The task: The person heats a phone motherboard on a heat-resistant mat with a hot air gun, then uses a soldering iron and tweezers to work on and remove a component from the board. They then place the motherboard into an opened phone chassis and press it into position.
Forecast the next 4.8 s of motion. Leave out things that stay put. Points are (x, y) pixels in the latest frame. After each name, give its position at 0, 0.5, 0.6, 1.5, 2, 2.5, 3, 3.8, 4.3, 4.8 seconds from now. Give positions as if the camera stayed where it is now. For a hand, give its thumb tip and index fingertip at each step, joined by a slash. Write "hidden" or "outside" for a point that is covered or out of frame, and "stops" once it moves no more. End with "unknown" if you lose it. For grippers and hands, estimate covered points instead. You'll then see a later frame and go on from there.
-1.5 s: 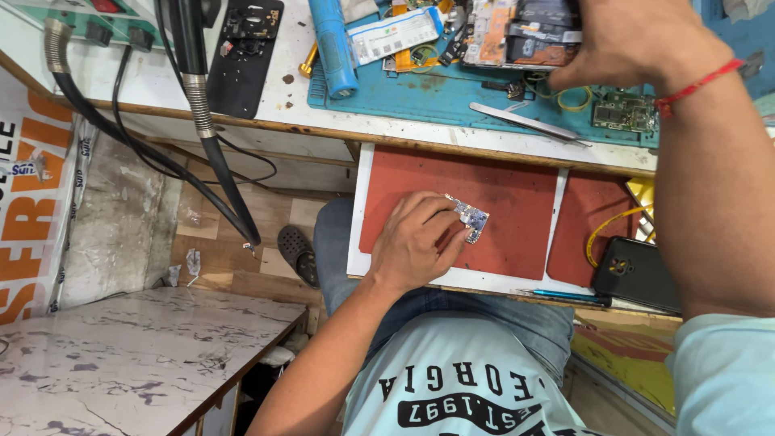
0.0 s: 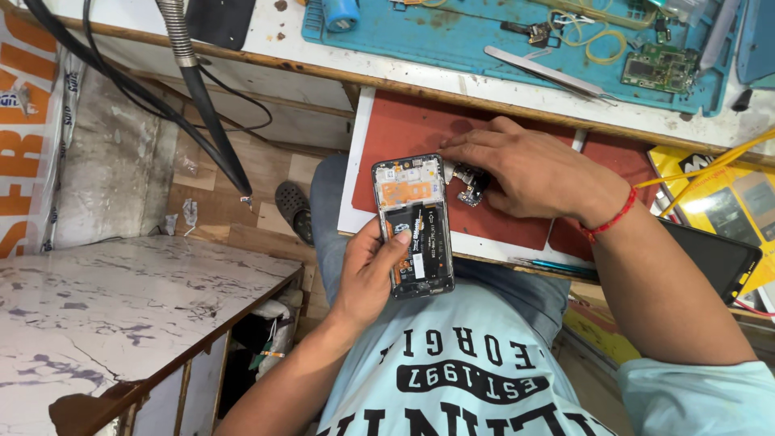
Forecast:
small phone motherboard: (472, 182) (513, 173) (527, 161) (481, 190) (481, 204) (480, 212) (483, 222) (478, 230) (477, 229) (477, 222)
opened phone chassis with battery: (413, 225) (425, 229) (433, 232) (463, 252) (466, 252) (470, 255) stops
left hand: (402, 235)/(416, 224) (416, 237)/(428, 230) (422, 239)/(435, 234) (453, 253)/(465, 248) (459, 253)/(464, 257) (464, 259)/(462, 263) (467, 274)/(469, 248) (459, 240)/(476, 233) (461, 228)/(469, 226) (465, 223)/(470, 224)
right hand: (488, 194)/(440, 154) (525, 177)/(519, 157) (550, 155)/(551, 133) (518, 190)/(518, 179) (520, 200)/(514, 188) (516, 207)/(511, 195) (519, 218)/(520, 206) (513, 219)/(538, 199) (509, 223)/(512, 198) (537, 225)/(508, 196)

